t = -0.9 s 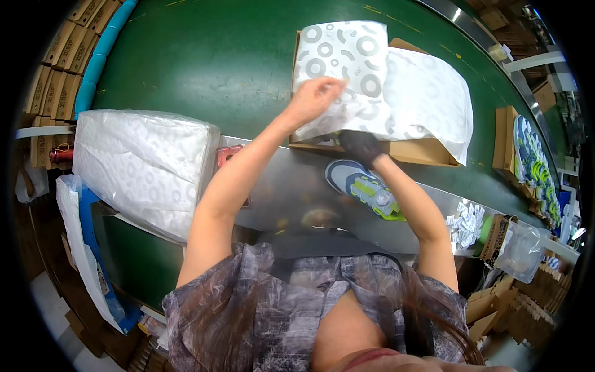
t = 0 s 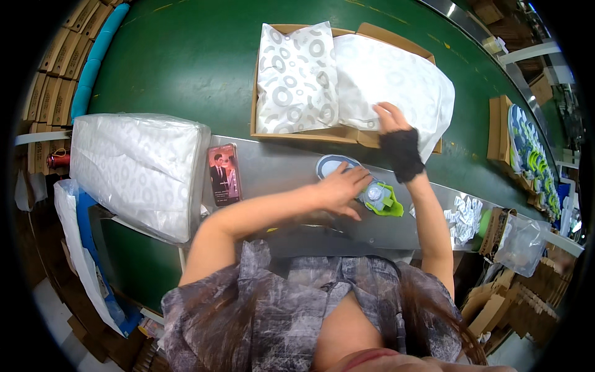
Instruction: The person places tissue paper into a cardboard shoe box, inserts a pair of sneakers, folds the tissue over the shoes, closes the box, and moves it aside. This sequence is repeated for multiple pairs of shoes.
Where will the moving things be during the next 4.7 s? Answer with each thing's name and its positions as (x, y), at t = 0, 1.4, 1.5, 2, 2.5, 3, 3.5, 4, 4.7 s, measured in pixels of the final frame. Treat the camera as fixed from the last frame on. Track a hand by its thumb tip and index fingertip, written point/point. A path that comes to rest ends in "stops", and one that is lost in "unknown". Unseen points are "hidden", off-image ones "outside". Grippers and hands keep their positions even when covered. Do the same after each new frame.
brown cardboard shoe box: (344, 107) (367, 87) (370, 88) (323, 87) (279, 122) (124, 271) (132, 304) hidden hidden
patterned white tissue paper sheet: (346, 86) (338, 89) (329, 84) hidden hidden hidden hidden hidden hidden
blue and lime green sneaker: (363, 188) (325, 81) (325, 88) hidden hidden hidden hidden hidden hidden
small white desiccant packet: hidden (396, 180) (396, 167) (385, 182) (374, 195) (364, 208) (348, 215) (312, 198) (367, 193)
small white desiccant packet: hidden hidden hidden hidden hidden (415, 217) (415, 217) (414, 210) (403, 199)
left hand: (358, 210)/(367, 178) (354, 109)/(353, 110) (354, 112)/(355, 115) (291, 99)/(285, 100) (228, 117)/(251, 111) (140, 269)/(152, 247) (348, 210)/(352, 211) (308, 198)/(311, 201) (364, 191)/(366, 196)
right hand: (385, 125)/(377, 110) (397, 159)/(391, 162) (404, 147)/(400, 148) (372, 149)/(357, 123) (377, 173)/(371, 147) (367, 201)/(362, 195) (358, 210)/(356, 192) (411, 211)/(417, 205) (396, 204)/(400, 194)

